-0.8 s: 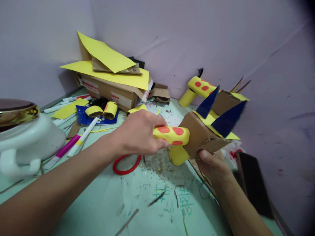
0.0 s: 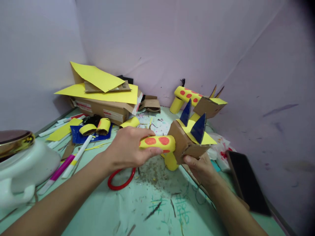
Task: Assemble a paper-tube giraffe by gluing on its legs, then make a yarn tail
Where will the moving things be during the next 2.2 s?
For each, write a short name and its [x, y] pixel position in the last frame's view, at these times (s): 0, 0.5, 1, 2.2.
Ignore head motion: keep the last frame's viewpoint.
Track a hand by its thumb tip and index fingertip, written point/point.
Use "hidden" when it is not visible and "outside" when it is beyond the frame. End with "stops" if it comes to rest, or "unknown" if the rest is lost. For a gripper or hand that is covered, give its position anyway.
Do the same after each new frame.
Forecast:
spotted paper-tube giraffe with blue ears: [176, 142] [180, 139] [176, 142] [184, 140]
left hand: [161, 150]/[156, 140] [152, 121]/[151, 125] [152, 128]/[148, 138] [140, 97]/[143, 106]
right hand: [184, 156]/[177, 139] [189, 152]/[183, 135] [181, 158]/[177, 148] [201, 133]/[178, 131]

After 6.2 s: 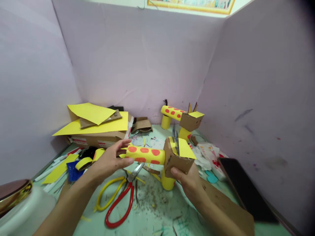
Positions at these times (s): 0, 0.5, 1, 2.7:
spotted paper-tube giraffe with blue ears: [166, 157] [172, 153] [177, 150] [180, 147]
scissors with red and yellow handles: [122, 190] [122, 190] [125, 197] [97, 204]
left hand: [136, 158]/[133, 142] [126, 165]/[126, 155] [127, 183]/[127, 181] [114, 166]/[124, 156]

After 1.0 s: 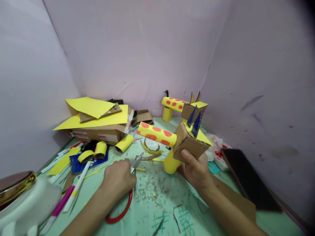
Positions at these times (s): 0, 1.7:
yellow paper leg tube: [125, 144] [132, 142]
scissors with red and yellow handles: [125, 187] [99, 194]
left hand: [128, 175]/[128, 172] [114, 159]/[124, 148]

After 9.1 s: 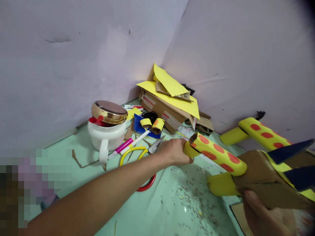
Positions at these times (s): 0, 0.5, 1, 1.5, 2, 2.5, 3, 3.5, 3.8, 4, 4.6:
spotted paper-tube giraffe with blue ears: [246, 170] [249, 171] [254, 171] [259, 172] [266, 174] [268, 175] [268, 175] [255, 171] [264, 171] [282, 176] [271, 174]
yellow paper leg tube: [191, 149] [190, 150] [189, 150] [191, 153] [191, 153] [192, 153] [190, 153] [188, 152] [194, 151] [203, 151] [209, 153]
left hand: [192, 162]/[188, 150] [193, 162]/[188, 149] [189, 162]/[191, 147] [192, 162]/[194, 146] [198, 161]/[191, 150] [198, 165]/[192, 151] [197, 164]/[190, 149] [194, 162]/[191, 148] [204, 160]/[195, 145] [218, 161]/[203, 146] [226, 161]/[208, 155]

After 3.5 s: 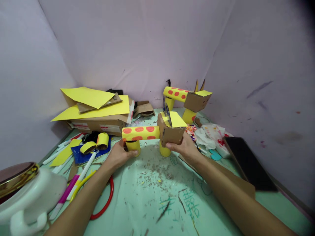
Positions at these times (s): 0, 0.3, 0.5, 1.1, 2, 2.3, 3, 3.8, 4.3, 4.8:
spotted paper-tube giraffe with blue ears: [161, 133] [161, 131] [165, 129] [165, 130] [163, 129] [164, 121] [154, 118] stops
floral patterned hot glue gun: [190, 132] [190, 132] [190, 132] [190, 132] [190, 132] [190, 132] [190, 132] [190, 132] [190, 132] [188, 126]
left hand: [139, 152]/[136, 142] [139, 148]/[135, 139] [139, 144]/[135, 137] [139, 142]/[136, 143] [139, 147]/[137, 140] [139, 147]/[137, 139] [137, 144]/[134, 138] [137, 146]/[131, 139] [141, 146]/[135, 142] [144, 150]/[140, 141]
right hand: [165, 145]/[169, 128] [169, 140]/[168, 128] [173, 135]/[169, 126] [173, 134]/[169, 124] [172, 135]/[170, 123] [167, 130]/[172, 119] [153, 127]/[168, 112] [179, 146]/[176, 129] [203, 131]/[201, 130] [188, 123]/[187, 123]

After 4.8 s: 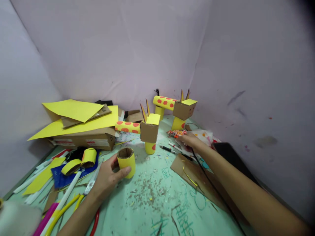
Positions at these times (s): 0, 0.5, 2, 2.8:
floral patterned hot glue gun: [178, 134] [204, 130] [164, 165] [164, 169]
left hand: [132, 166]/[130, 155] [129, 166]/[131, 155] [135, 171]/[134, 156] [135, 172]/[135, 157]
right hand: [178, 131]/[177, 131] [191, 142]/[200, 145] [164, 177]/[159, 170] [164, 182]/[157, 172]

